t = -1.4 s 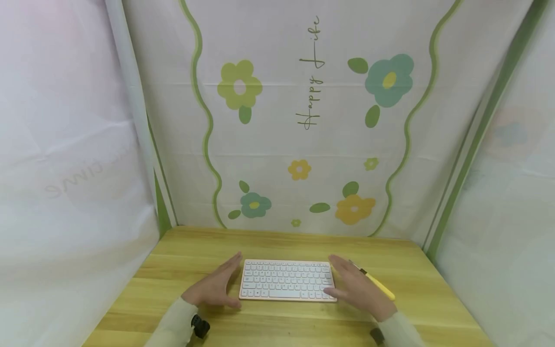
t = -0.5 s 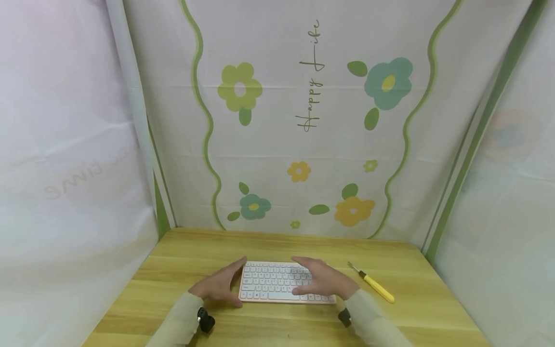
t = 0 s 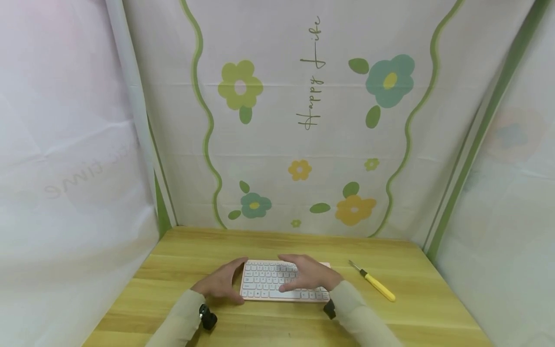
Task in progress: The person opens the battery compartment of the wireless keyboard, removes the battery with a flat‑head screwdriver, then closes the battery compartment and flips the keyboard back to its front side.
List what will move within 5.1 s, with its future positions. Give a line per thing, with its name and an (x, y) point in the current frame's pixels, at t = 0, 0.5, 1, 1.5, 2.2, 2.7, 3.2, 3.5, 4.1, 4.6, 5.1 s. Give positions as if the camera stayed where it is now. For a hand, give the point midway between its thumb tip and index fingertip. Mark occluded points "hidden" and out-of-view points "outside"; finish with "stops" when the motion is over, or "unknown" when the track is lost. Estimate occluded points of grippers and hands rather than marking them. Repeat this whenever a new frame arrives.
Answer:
pink wireless keyboard with white keys: (286, 280) (286, 281) (286, 276) (285, 274) (288, 270) (295, 266) (302, 256) (300, 251) (301, 251) (299, 249) (295, 253)
left hand: (246, 282) (245, 279) (250, 271) (255, 263) (259, 256) (261, 249) (269, 267) (279, 276) (293, 282) (292, 282) (264, 279)
right hand: (278, 275) (269, 269) (259, 263) (255, 262) (255, 263) (262, 244) (283, 224) (300, 211) (306, 206) (310, 205) (325, 226)

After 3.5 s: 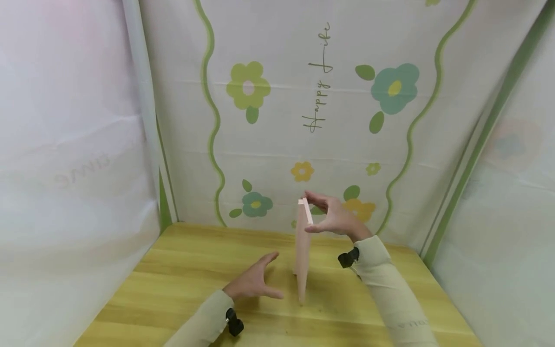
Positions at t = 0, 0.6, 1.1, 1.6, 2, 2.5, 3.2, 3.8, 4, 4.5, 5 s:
pink wireless keyboard with white keys: (303, 250) (302, 250) (300, 249) (296, 252) (291, 263) (288, 274) (285, 281) stops
left hand: (280, 274) (293, 281) (292, 282) (265, 277) (250, 275) (247, 276) (246, 280) stops
right hand: (304, 210) (309, 206) (313, 205) (328, 227) (331, 254) (329, 276) (326, 287) (326, 288) (325, 288) (324, 272) (317, 272)

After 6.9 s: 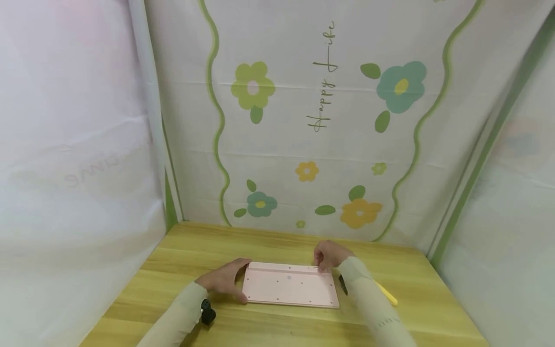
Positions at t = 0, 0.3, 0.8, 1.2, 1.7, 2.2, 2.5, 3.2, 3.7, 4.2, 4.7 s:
yellow-handled flat-head screwdriver: (382, 289) (382, 289) (382, 289) (382, 289) (382, 289) (382, 289) (382, 289) (376, 285) (372, 285) (375, 284) (368, 276)
small pink battery cover: (317, 269) (316, 268) (329, 259) (336, 261) stops
right hand: (320, 272) (321, 272) (333, 263) (340, 265) (337, 266) (349, 263) (364, 271) (375, 291) (373, 291) (375, 288) (367, 280)

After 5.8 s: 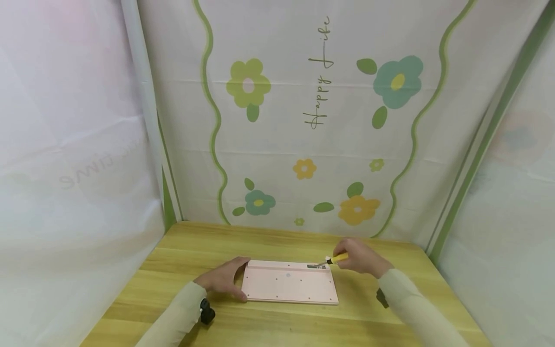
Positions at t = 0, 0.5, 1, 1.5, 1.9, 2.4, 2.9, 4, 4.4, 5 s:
yellow-handled flat-head screwdriver: (338, 258) (330, 255) (324, 257) (339, 257) (342, 264) (344, 267) (353, 266) (376, 280) (376, 281) (381, 284)
right hand: (338, 264) (333, 264) (330, 260) (339, 264) (344, 269) (349, 273) (356, 270) (379, 286) (379, 284) (348, 272)

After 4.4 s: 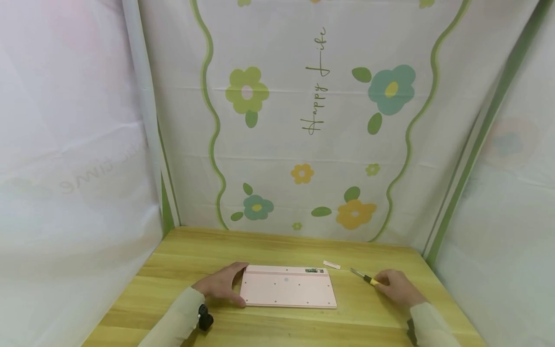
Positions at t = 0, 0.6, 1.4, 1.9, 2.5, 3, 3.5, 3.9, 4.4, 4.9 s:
yellow-handled flat-head screwdriver: (374, 282) (379, 285) (389, 290) stops
green battery: (311, 271) (311, 271) (312, 270) (312, 271) (317, 267) (324, 255) (326, 252) (328, 254) (329, 258) (329, 259)
right hand: (377, 287) (346, 275) (316, 274) (316, 274) (322, 272) (328, 260) (330, 256) (332, 259) (334, 264) (336, 265)

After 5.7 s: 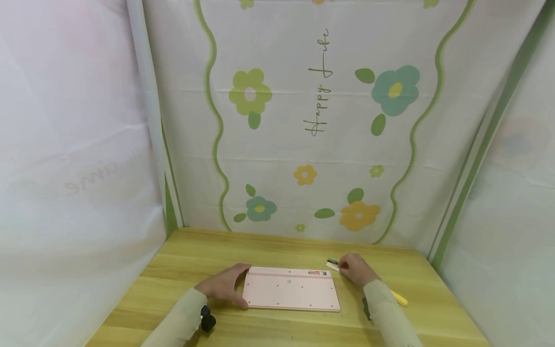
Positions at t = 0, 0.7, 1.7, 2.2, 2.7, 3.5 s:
small pink battery cover: (333, 266) (332, 268) (321, 266) (317, 271) stops
right hand: (341, 274) (340, 274) (328, 270) (324, 272) stops

